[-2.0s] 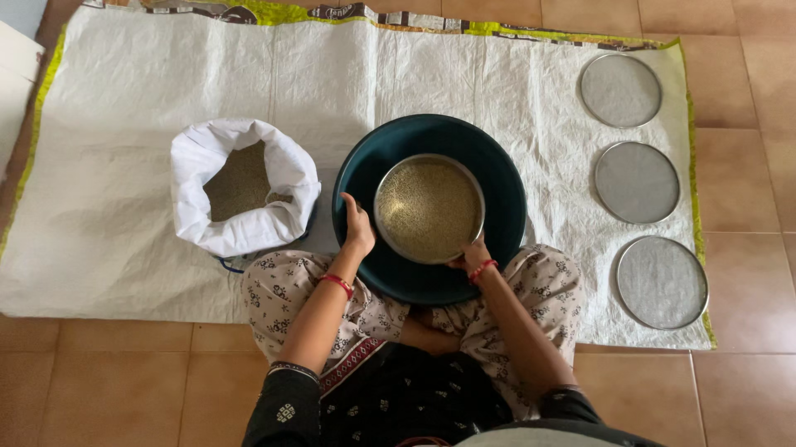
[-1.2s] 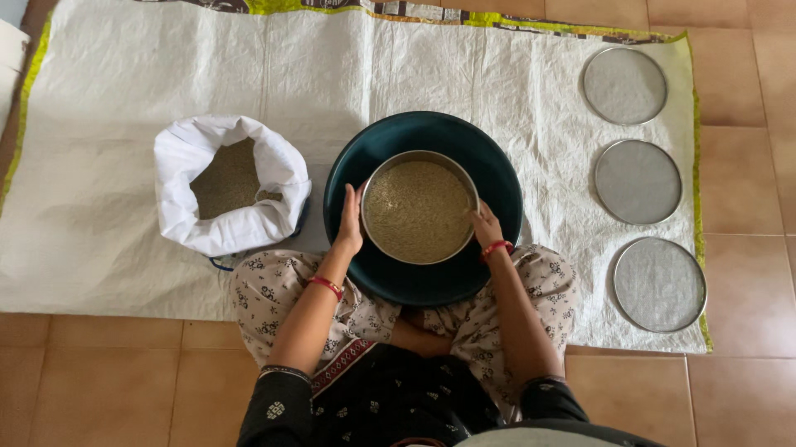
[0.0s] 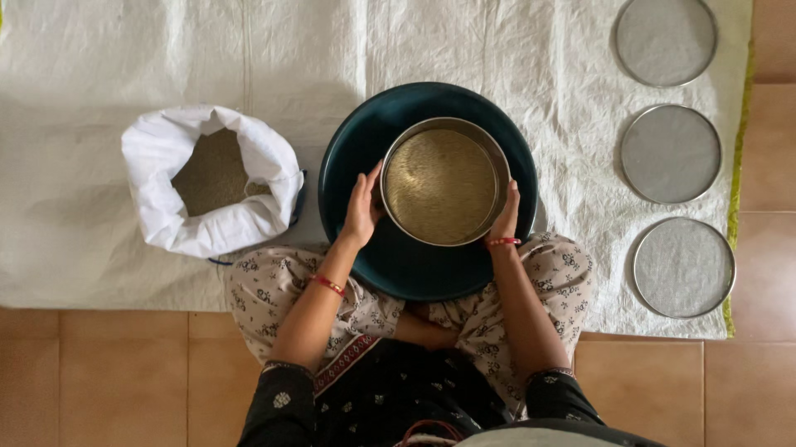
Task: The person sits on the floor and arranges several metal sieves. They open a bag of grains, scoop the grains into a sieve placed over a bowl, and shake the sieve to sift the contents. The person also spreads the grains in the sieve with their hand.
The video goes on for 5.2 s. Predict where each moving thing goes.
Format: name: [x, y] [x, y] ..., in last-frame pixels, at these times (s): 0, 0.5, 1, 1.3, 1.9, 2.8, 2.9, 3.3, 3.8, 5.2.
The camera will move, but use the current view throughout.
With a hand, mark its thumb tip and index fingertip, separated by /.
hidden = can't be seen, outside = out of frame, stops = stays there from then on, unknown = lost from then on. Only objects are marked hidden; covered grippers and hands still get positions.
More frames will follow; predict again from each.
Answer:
round metal sieve with grains: [444, 181] [404, 174] [418, 180] [396, 183] [444, 175] [403, 176] [437, 176] [450, 175] [430, 174] [449, 175]
left hand: [352, 172]/[375, 159] [325, 159]/[352, 144] [345, 172]/[364, 158] [329, 168]/[348, 155] [355, 168]/[375, 156] [335, 163]/[353, 149] [352, 169]/[375, 158] [365, 173]/[383, 159] [351, 171]/[366, 153] [353, 170]/[377, 158]
right hand: [509, 186]/[493, 168] [487, 185]/[471, 172] [514, 188]/[481, 174] [494, 188]/[460, 176] [513, 178]/[494, 169] [488, 181]/[464, 174] [513, 177]/[487, 164] [525, 176]/[494, 161] [511, 184]/[479, 167] [517, 181]/[494, 164]

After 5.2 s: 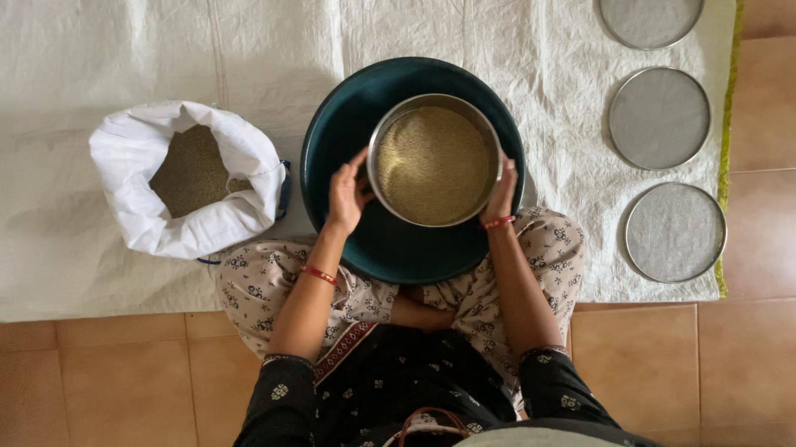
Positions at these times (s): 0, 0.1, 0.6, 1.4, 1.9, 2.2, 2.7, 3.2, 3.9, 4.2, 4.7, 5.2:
round metal sieve with grains: [434, 160] [391, 160] [402, 159] [436, 165] [399, 166] [434, 167] [415, 182] [418, 186] stops
left hand: [335, 163]/[359, 148] [311, 158]/[332, 138] [319, 163]/[342, 146] [339, 164]/[364, 152] [309, 160]/[340, 142] [343, 164]/[366, 149] [368, 182]/[363, 154] [366, 190]/[367, 158] [366, 189]/[365, 157] [367, 191]/[368, 158] [364, 189]/[365, 160] [364, 182]/[366, 159]
right hand: [504, 161]/[481, 145] [486, 169]/[456, 152] [499, 161]/[469, 146] [513, 158]/[480, 143] [498, 171]/[464, 158] [502, 163]/[486, 153] [446, 188]/[468, 163] [375, 175]/[378, 151] [387, 178]/[374, 175] [443, 154]/[445, 140] [411, 204]/[397, 196] [413, 174]/[403, 148]

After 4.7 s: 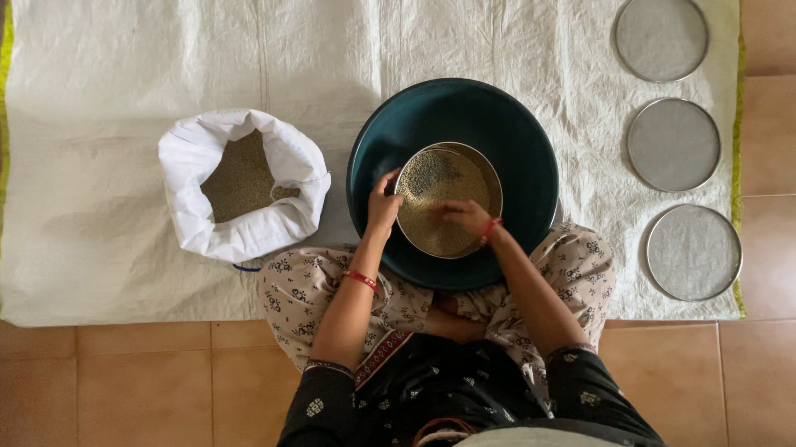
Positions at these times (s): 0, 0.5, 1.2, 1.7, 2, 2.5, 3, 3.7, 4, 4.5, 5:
right hand: [444, 216]/[430, 209] [445, 189]/[437, 164] [456, 251]/[441, 244] [464, 195]/[466, 168] [433, 202]/[432, 171] [465, 257]/[447, 255] [471, 213]/[471, 189] [439, 252]/[427, 249] [442, 205]/[425, 186] [431, 208]/[413, 187] [422, 246]/[408, 238]

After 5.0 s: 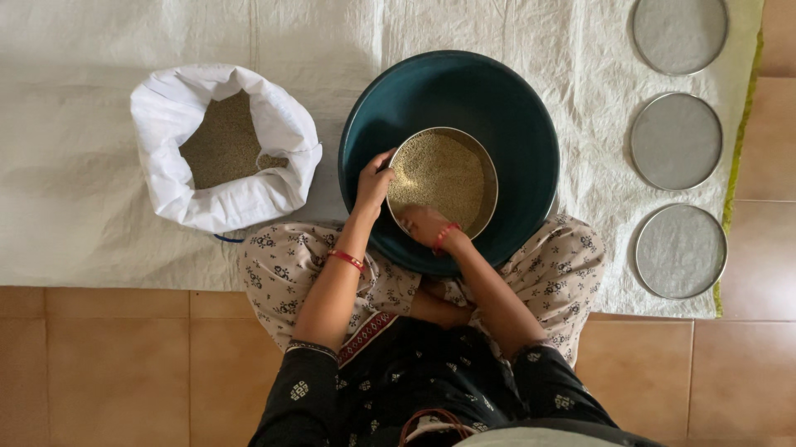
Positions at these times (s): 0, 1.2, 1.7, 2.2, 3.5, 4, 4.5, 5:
right hand: [410, 225]/[395, 216] [472, 195]/[471, 176] [461, 200]/[470, 172] [429, 230]/[410, 205] [395, 183]/[402, 163] [400, 192]/[407, 162] [397, 200]/[399, 169] [408, 175]/[423, 146]

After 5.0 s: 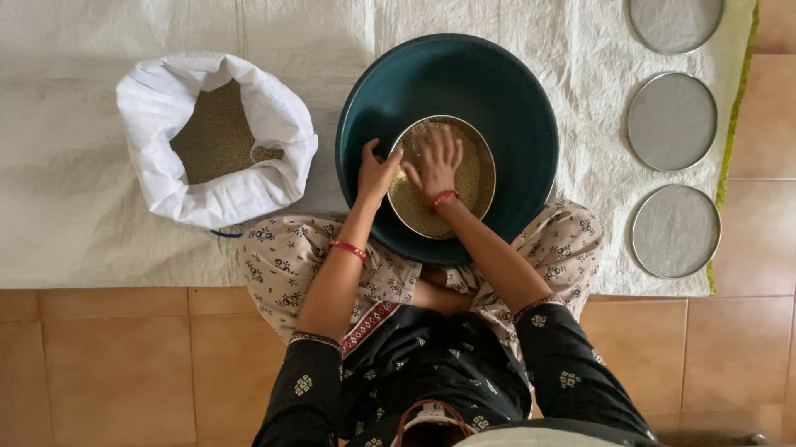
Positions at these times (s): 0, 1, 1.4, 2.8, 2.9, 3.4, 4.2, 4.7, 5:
round metal sieve with grains: [440, 178] [443, 167] [443, 166] [448, 170] [449, 170] [451, 169] [448, 170] [423, 145] [462, 146]
left hand: [398, 149]/[380, 136] [397, 173]/[390, 128] [395, 171]/[389, 130] [400, 155]/[391, 137] [399, 156]/[390, 140] [401, 158]/[396, 133] [396, 155]/[392, 132] [363, 144]/[360, 132] [380, 146]/[384, 126]
right hand: [403, 163]/[419, 134] [400, 181]/[409, 163] [399, 162]/[415, 149] [399, 181]/[408, 143] [403, 172]/[417, 138] [444, 135]/[477, 133] [421, 171]/[434, 146] [476, 171]/[492, 138] [523, 159]/[515, 137]

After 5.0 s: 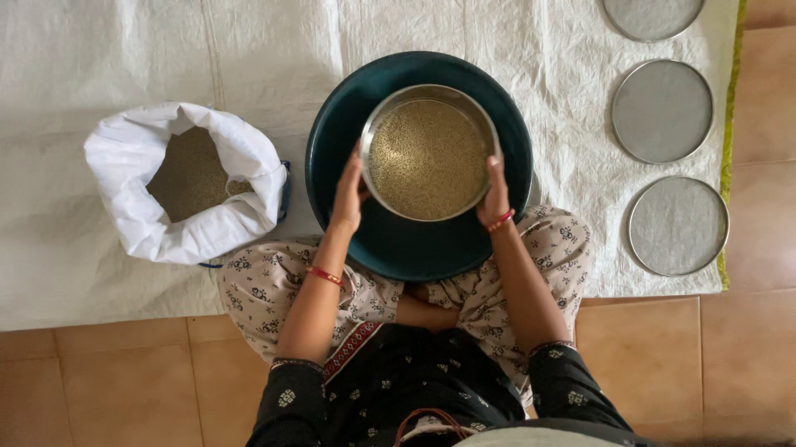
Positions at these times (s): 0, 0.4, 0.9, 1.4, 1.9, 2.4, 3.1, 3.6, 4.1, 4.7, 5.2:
round metal sieve with grains: [429, 153] [437, 146] [404, 148] [395, 147] [437, 145] [417, 150] [433, 147] [394, 145] [396, 147] [425, 147] [379, 150]
left hand: [346, 160]/[352, 140] [346, 160]/[357, 138] [325, 157]/[333, 132] [327, 155]/[332, 130] [344, 165]/[359, 141] [333, 157]/[348, 135] [349, 171]/[355, 145] [324, 157]/[327, 136] [327, 160]/[331, 136] [338, 159]/[354, 140] [307, 154]/[323, 130]
right hand: [488, 160]/[484, 139] [508, 152]/[491, 134] [480, 168]/[468, 142] [483, 169]/[472, 139] [515, 152]/[493, 125] [489, 167]/[479, 138] [507, 159]/[492, 129] [478, 165]/[462, 140] [496, 159]/[470, 141] [496, 164]/[487, 140] [480, 161]/[453, 141]

